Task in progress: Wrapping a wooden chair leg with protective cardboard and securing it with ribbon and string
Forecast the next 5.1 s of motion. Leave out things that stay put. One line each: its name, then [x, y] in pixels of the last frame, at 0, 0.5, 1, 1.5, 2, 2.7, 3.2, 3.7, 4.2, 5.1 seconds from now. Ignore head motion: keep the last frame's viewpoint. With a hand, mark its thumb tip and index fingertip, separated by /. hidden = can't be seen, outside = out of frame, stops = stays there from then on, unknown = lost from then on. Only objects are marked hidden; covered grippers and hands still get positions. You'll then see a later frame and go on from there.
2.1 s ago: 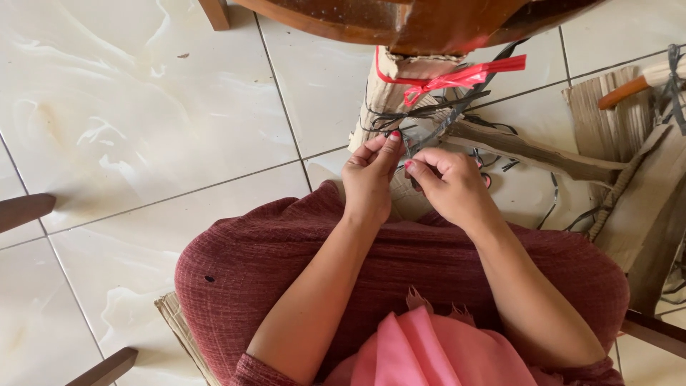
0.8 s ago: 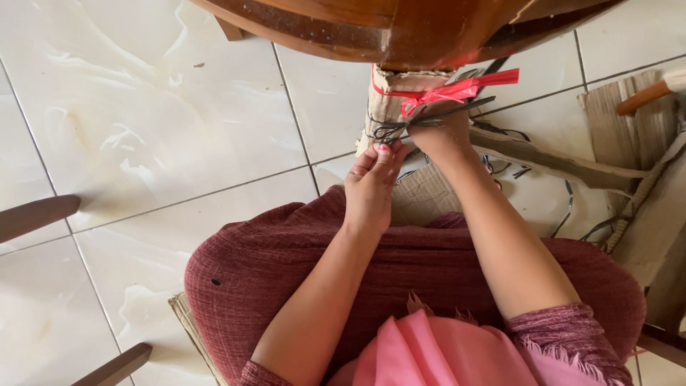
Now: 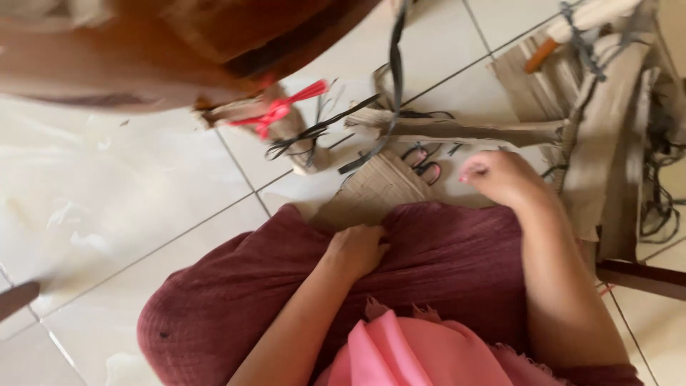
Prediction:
black plastic string: hidden [425, 165] [358, 189] [338, 135] [319, 147] [326, 184] [327, 187] [323, 189] [313, 186] [329, 180]
left hand: [388, 246]/[384, 239] [385, 232]/[379, 223] [348, 179]/[360, 178] [240, 153]/[255, 155] [283, 128]/[291, 116] [326, 185]/[318, 182] [332, 179]/[330, 176] [333, 186]/[328, 178] [325, 193]/[325, 187] [320, 196]/[330, 192]
right hand: [464, 177]/[462, 178] [436, 160]/[430, 158] [371, 209]/[364, 212] [361, 130]/[357, 122] [328, 123]/[333, 116] [347, 178]/[335, 174] [325, 213]/[322, 210] [333, 197]/[329, 187] [315, 181]/[317, 173] [357, 143]/[351, 158]

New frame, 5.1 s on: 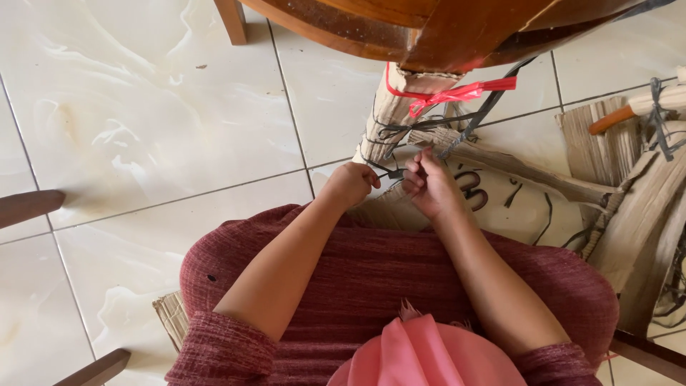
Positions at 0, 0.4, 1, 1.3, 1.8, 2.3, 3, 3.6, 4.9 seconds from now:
black plastic string: [385, 174] [378, 162] [382, 161] [391, 157] [393, 159] [390, 155] [390, 158] [389, 158] [391, 152]
left hand: [368, 187]/[378, 186] [355, 180]/[365, 185] [386, 168]/[389, 172] [393, 158]/[391, 163] [395, 158]/[391, 161] [393, 162]/[390, 162] [391, 154]/[384, 163] [390, 162]/[380, 165] [387, 169]/[387, 165]
right hand: [427, 145]/[416, 158] [417, 154]/[411, 161] [401, 140]/[400, 146] [406, 140]/[404, 145] [399, 176]/[406, 197] [399, 158]/[399, 147] [397, 161]/[394, 157] [397, 157]/[393, 152] [398, 160]/[396, 138]

